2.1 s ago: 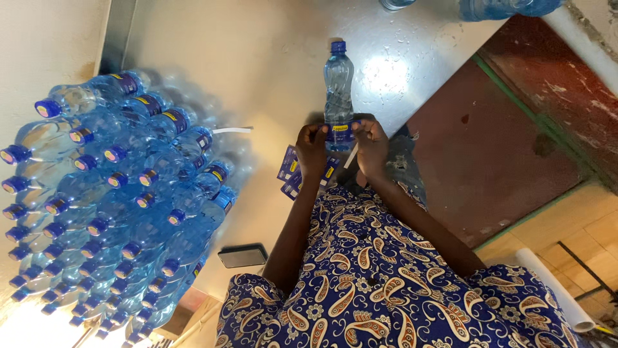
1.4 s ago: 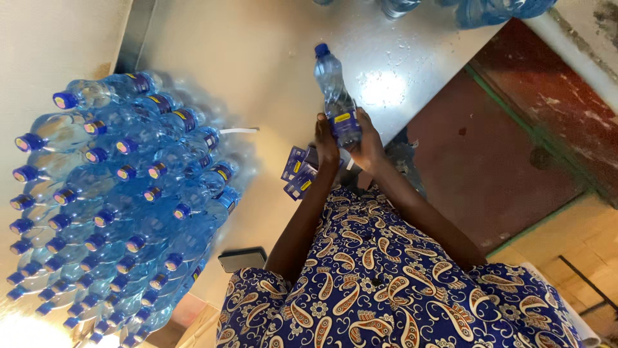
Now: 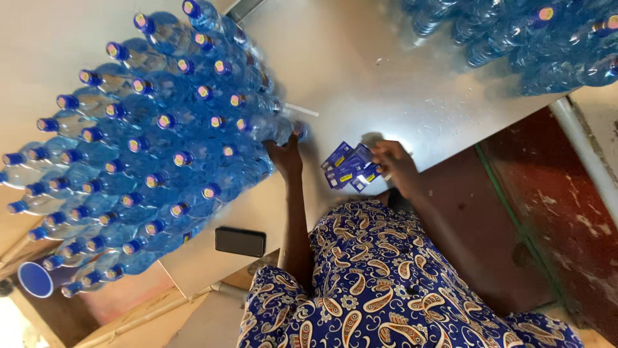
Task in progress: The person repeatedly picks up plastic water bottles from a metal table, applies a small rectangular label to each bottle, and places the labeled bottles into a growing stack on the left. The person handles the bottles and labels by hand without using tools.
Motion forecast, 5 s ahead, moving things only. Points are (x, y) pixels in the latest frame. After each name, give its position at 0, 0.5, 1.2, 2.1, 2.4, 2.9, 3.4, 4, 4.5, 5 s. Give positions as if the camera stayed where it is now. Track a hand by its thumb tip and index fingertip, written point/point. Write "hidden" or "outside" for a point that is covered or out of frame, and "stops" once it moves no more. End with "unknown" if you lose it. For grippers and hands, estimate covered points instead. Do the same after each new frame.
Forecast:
blue plastic water bottle: (273, 129) (302, 120) (299, 113) (272, 143) stops
blue and yellow label: (299, 130) (335, 130) hidden hidden hidden hidden hidden hidden hidden hidden
blue and yellow label: hidden hidden hidden (360, 168) (361, 171) (366, 180) (361, 176) (359, 170) (364, 151) (382, 153)
left hand: (294, 128)/(272, 131) (323, 134)/(305, 122) (304, 142)/(283, 123) (347, 168)/(344, 169) (350, 168)/(347, 168) (367, 170)/(367, 165) (363, 165)/(364, 165) (360, 159)/(363, 162) (359, 145)/(358, 147) (375, 146)/(375, 146)
right hand: (378, 150)/(376, 144) (323, 161)/(325, 120) (301, 128)/(301, 93) (365, 168)/(372, 161) (370, 166)/(371, 163) (375, 166)/(373, 164) (358, 90)/(355, 72) (364, 98)/(356, 60) (377, 133)/(383, 122) (393, 151)/(391, 140)

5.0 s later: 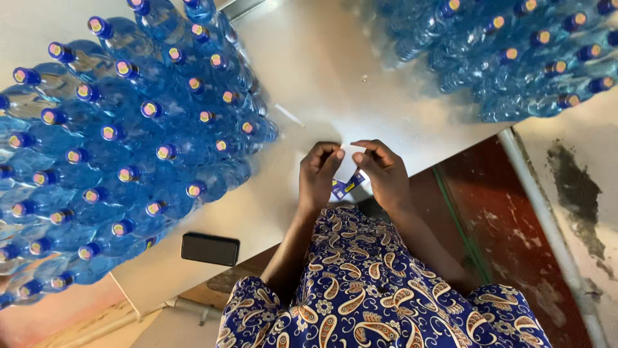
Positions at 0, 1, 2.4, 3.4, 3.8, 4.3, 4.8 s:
blue plastic water bottle: hidden (411, 48) (411, 48) (411, 48) (411, 62) (358, 125) (367, 130)
blue and yellow label: (348, 162) (357, 159) (449, 156) (424, 169) (410, 187) (372, 142) (358, 164)
left hand: (341, 156)/(341, 156) (290, 156)/(294, 158) (388, 181)/(381, 180) (430, 83)/(413, 60) (426, 72)/(401, 45) (363, 125)/(348, 126) (349, 157)/(347, 157)
right hand: (358, 161)/(355, 150) (374, 169)/(377, 158) (474, 175)/(468, 167) (439, 166)/(440, 164) (421, 180)/(420, 182) (379, 144)/(381, 143) (374, 161)/(375, 163)

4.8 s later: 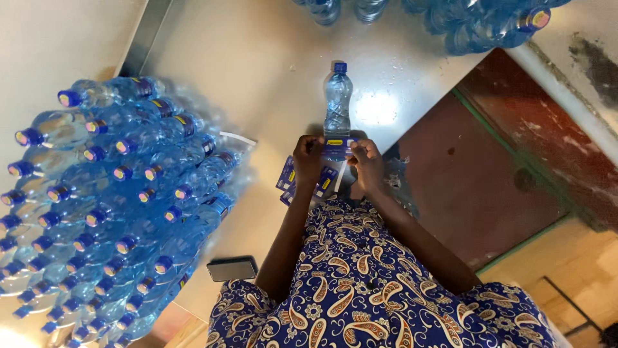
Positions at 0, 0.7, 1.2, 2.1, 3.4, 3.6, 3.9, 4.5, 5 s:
blue plastic water bottle: (337, 108) (337, 108) (337, 108) (341, 110) (338, 113) (339, 112) (339, 115) (311, 128) (216, 196)
blue and yellow label: (335, 147) (337, 147) (339, 147) (341, 145) (342, 142) (346, 138) (349, 144) (341, 161) hidden
left hand: (323, 142)/(321, 141) (322, 142)/(323, 144) (323, 143)/(324, 145) (345, 152)/(323, 138) (346, 144)/(334, 126) (338, 131)/(331, 122) (338, 139)/(331, 118) (324, 168)/(322, 132) (242, 187)/(215, 197)
right hand: (351, 140)/(353, 141) (352, 142)/(353, 145) (354, 143)/(354, 146) (347, 149)/(355, 144) (364, 127)/(348, 130) (364, 123)/(343, 130) (363, 127)/(336, 134) (348, 142)/(325, 142) (307, 168)/(305, 145)

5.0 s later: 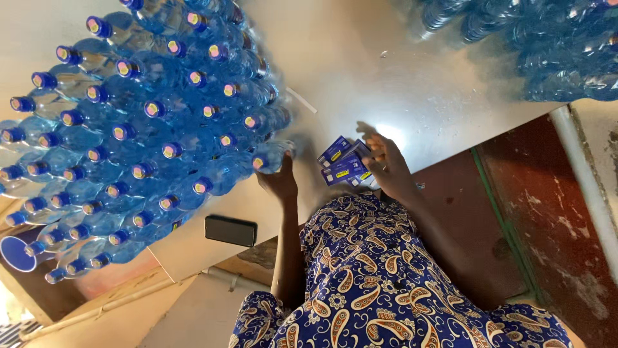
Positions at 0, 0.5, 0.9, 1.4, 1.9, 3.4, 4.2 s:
blue and yellow label: (350, 166) (351, 167) (357, 170) (368, 171) (384, 170) stops
left hand: (288, 154)/(259, 152) (280, 161)/(268, 163) (285, 165)/(273, 170) (369, 160)/(377, 156) (379, 165)/(379, 166) (370, 151)/(374, 152) (378, 152)/(383, 159)
right hand: (364, 165)/(370, 140) (343, 166)/(358, 154) (356, 163)/(359, 158) (385, 171)/(379, 170) (399, 167)/(400, 162) (386, 174)/(382, 173) (381, 175)/(377, 178)

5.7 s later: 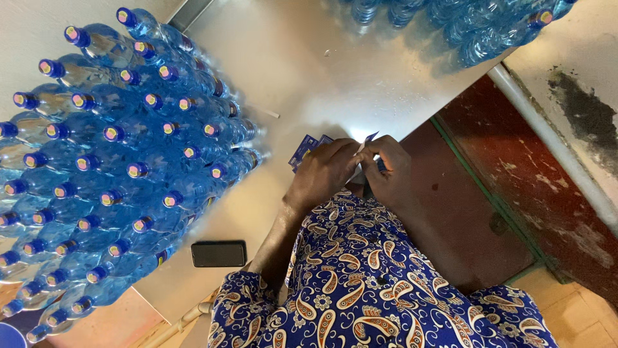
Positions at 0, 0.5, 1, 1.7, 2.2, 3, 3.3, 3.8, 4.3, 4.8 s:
blue and yellow label: (365, 147) (365, 148) (366, 147) (401, 129) (441, 149) (404, 171) (402, 168) (463, 150) (416, 164) (418, 159)
white label backing paper: hidden hidden hidden (354, 140) (418, 207) hidden hidden hidden hidden hidden
left hand: (362, 161)/(363, 154) (357, 155)/(356, 154) (357, 160)/(359, 159) (347, 154)/(349, 147) (403, 164)/(404, 156) (397, 157)/(401, 159) (381, 148)/(383, 154) (409, 178)/(411, 158) (414, 163)/(419, 154) (413, 167)/(421, 165)
right hand: (360, 154)/(368, 158) (361, 159)/(365, 160) (365, 158)/(366, 160) (424, 134)/(428, 140) (458, 158)/(460, 153) (416, 172)/(410, 160) (422, 168)/(418, 160) (482, 163)/(480, 159) (424, 170)/(435, 158) (416, 170)/(427, 166)

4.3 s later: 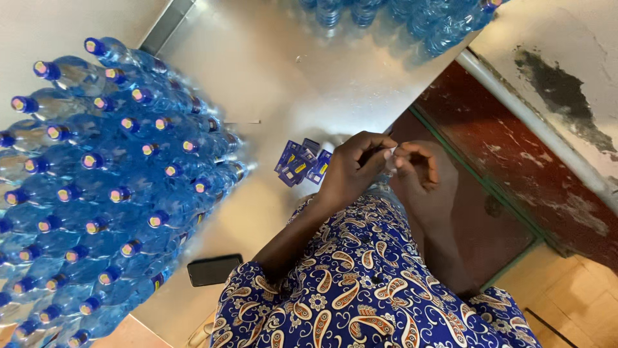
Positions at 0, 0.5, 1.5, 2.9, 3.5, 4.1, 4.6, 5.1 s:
blue plastic water bottle: (328, 13) (328, 13) (328, 13) (328, 13) (325, 72) (338, 86) (347, 86) (351, 87)
blue and yellow label: (392, 155) (392, 149) (387, 146) (410, 131) (355, 123) (339, 113) (347, 121) (351, 123)
left hand: (390, 154)/(394, 145) (387, 158)/(395, 155) (380, 154)/(387, 151) (342, 59)/(327, 43) (346, 66)/(326, 72) (327, 113)/(322, 115) (333, 119)/(329, 126) (337, 124)/(331, 129)
right hand: (400, 160)/(409, 147) (392, 160)/(402, 156) (394, 158)/(398, 154) (431, 135)/(437, 135) (366, 121)/(369, 127) (351, 112)/(354, 118) (367, 113)/(365, 123) (374, 116)/(369, 123)

